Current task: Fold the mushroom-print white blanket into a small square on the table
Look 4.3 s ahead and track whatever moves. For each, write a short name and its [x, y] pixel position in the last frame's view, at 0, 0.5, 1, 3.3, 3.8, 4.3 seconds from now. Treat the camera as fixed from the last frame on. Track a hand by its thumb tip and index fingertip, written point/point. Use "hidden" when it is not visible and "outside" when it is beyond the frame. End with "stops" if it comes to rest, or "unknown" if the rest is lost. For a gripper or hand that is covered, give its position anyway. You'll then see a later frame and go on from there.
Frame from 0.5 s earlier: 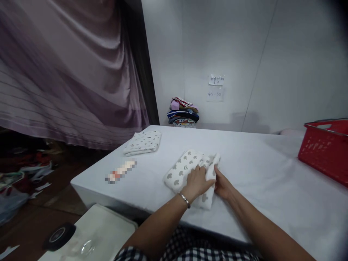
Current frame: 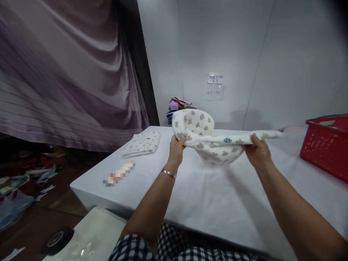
mushroom-print white blanket: [213, 141] [225, 171] [225, 174] [231, 166] [235, 163] [223, 172]
left hand: [187, 139]/[186, 136] [191, 174]/[194, 178] [195, 152]/[199, 147] [143, 150]/[146, 146] [192, 152]/[190, 150] [193, 203]/[190, 204]
right hand: [248, 135]/[249, 136] [278, 200]/[271, 201] [243, 158]/[242, 159] unknown

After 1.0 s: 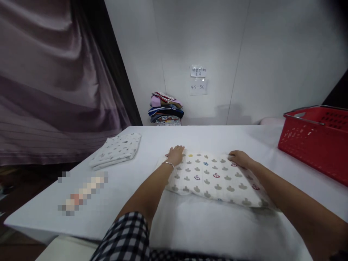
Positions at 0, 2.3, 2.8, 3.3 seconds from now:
mushroom-print white blanket: [213, 176] [218, 167] [222, 164] [210, 179]
left hand: [181, 155]/[185, 149] [114, 161]/[119, 155] [177, 156]/[175, 154] [176, 228]/[172, 230]

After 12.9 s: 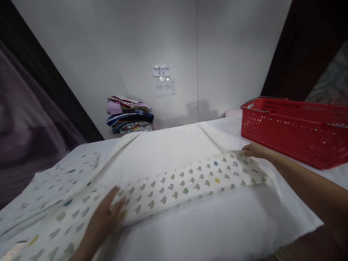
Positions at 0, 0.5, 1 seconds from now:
left hand: [121, 196]/[118, 188] [152, 214]/[153, 196] [159, 211]/[162, 199]
right hand: [246, 153]/[243, 153] [238, 136]/[240, 133] [262, 169]/[259, 164]

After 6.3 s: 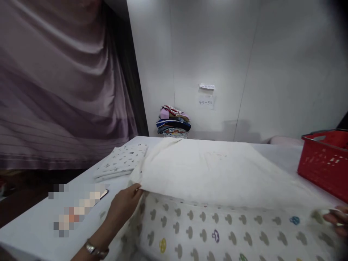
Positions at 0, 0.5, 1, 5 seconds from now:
mushroom-print white blanket: [215, 199] [213, 184] [208, 154] [198, 179]
left hand: [142, 189]/[143, 194] [159, 158]/[160, 159] [187, 156]/[186, 150] [163, 160]/[159, 159]

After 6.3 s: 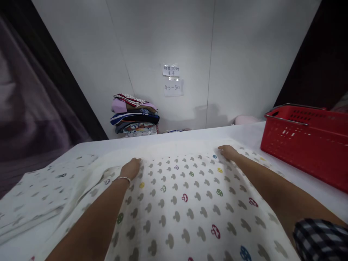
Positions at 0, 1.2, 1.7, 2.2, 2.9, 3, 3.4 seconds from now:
mushroom-print white blanket: [185, 192] [186, 189] [182, 186] [182, 180] stops
left hand: [139, 163]/[142, 162] [132, 141]/[132, 140] [145, 150]/[141, 145] [152, 149]/[145, 143] [164, 150]/[163, 144] [173, 151]/[173, 150] [180, 154]/[179, 151]
right hand: [223, 153]/[218, 149] [226, 132]/[224, 135] [217, 141]/[218, 137] [212, 142]/[214, 138] [201, 145]/[199, 141] [197, 145]/[194, 143] [196, 139]/[194, 139]

